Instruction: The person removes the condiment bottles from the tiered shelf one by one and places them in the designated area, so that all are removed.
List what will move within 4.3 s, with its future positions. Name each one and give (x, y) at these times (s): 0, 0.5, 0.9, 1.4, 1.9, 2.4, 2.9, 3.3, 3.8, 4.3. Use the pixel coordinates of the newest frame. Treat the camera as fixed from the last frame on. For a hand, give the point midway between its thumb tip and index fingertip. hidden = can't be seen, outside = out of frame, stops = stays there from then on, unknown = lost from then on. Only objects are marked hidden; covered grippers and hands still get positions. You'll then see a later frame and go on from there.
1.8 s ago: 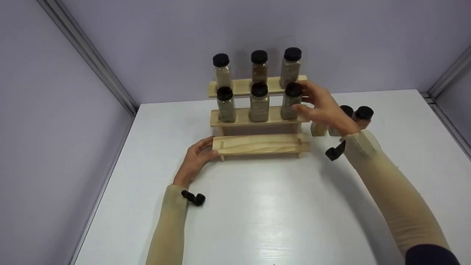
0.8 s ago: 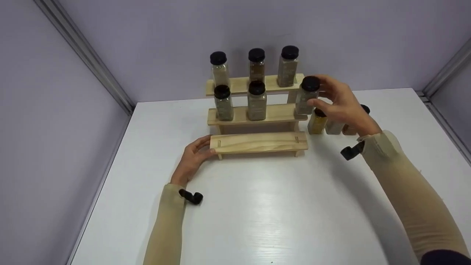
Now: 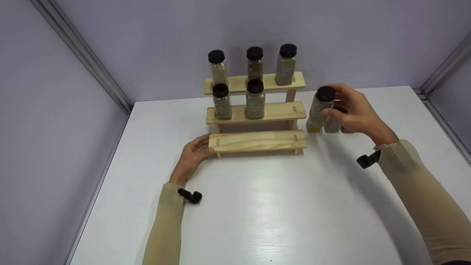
black-capped jar of gray-green herbs: (321, 105) (324, 112) (326, 118) (323, 124) (321, 128) (320, 131) stops
right hand: (322, 100) (325, 108) (326, 114) (324, 120) (323, 124) (321, 127) (321, 128) (321, 127) (324, 124) (315, 109)

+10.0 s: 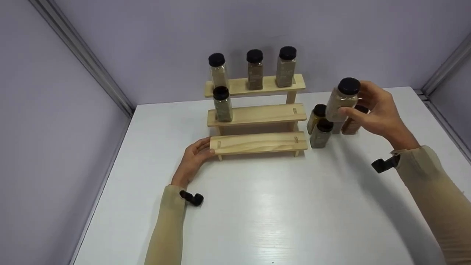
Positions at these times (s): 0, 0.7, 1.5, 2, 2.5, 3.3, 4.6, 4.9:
black-capped jar of tan spice: (342, 100) (355, 108) (349, 121) (344, 127) (341, 130) (340, 133) stops
right hand: (342, 98) (355, 106) (348, 120) (344, 125) (340, 128) (340, 131) (342, 129) (341, 120)

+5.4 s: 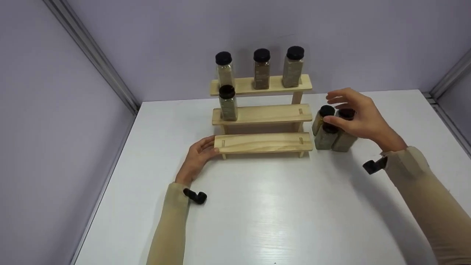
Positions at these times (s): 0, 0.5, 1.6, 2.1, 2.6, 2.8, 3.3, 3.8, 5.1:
black-capped jar of green herbs: (228, 103) (228, 103) (228, 103) (228, 103) (228, 103) (228, 104) (228, 103) (231, 101) (268, 96)
right hand: (325, 108) (292, 103) (250, 99) (239, 98) (231, 100) (228, 100) (227, 100) (229, 94) (266, 92)

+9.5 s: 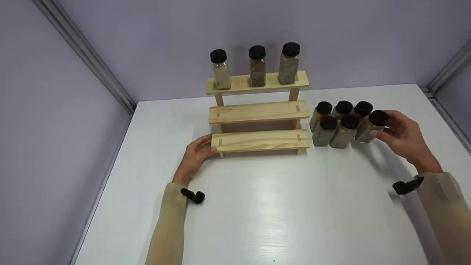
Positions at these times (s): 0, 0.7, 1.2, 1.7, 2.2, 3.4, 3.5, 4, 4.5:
black-capped jar of green herbs: (371, 127) (365, 132) stops
right hand: (372, 124) (365, 130) (363, 129) (364, 128) (369, 121) (339, 86) (336, 84) (319, 74) (305, 64)

